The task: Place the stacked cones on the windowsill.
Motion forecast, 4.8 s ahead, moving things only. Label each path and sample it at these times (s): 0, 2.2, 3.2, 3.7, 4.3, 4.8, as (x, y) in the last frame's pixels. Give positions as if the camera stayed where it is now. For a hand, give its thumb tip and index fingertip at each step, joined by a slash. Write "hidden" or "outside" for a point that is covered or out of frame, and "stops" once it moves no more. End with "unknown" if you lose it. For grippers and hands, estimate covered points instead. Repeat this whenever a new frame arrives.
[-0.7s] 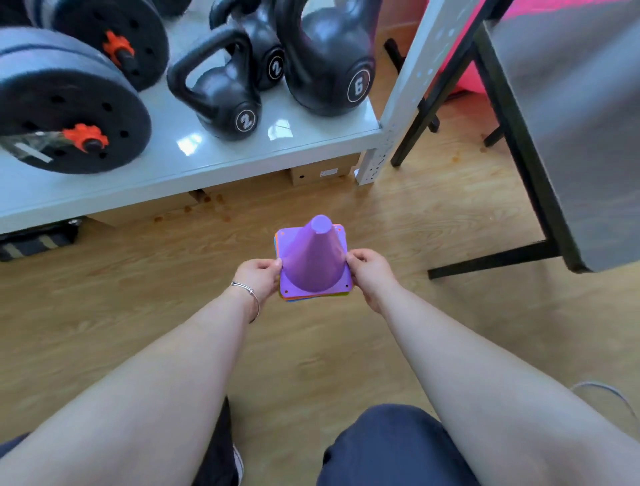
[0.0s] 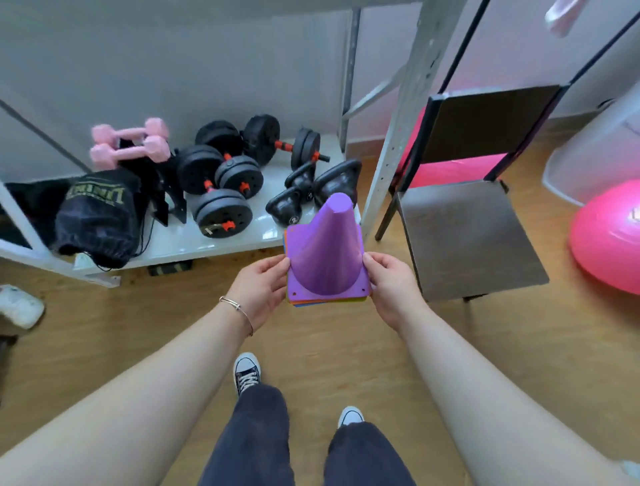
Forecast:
stack of colored cones with purple top: (327, 255) outside outside outside outside outside
left hand: (290, 263)/(292, 260) outside outside outside outside outside
right hand: (362, 258)/(351, 261) outside outside outside outside outside

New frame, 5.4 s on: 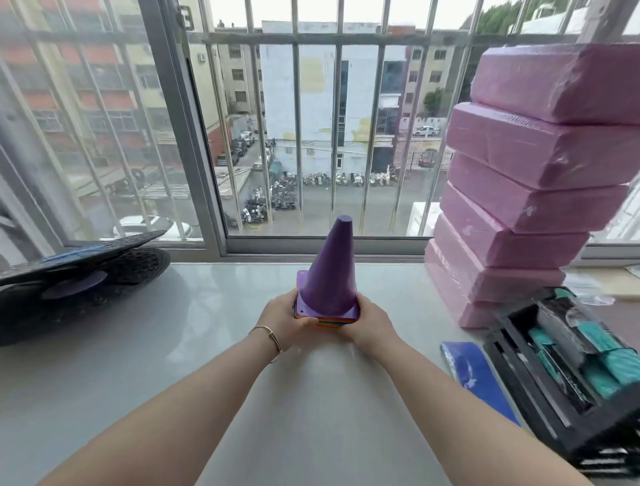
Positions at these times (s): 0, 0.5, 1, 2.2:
stack of colored cones with purple top: (330, 278) (333, 270) (343, 260) (342, 260)
left hand: (318, 318)/(314, 301) (322, 308)/(321, 293) (328, 296)/(328, 285) (332, 299)/(319, 286)
right hand: (331, 324)/(340, 302) (350, 308)/(348, 296) (352, 299)/(356, 284) (352, 300)/(359, 291)

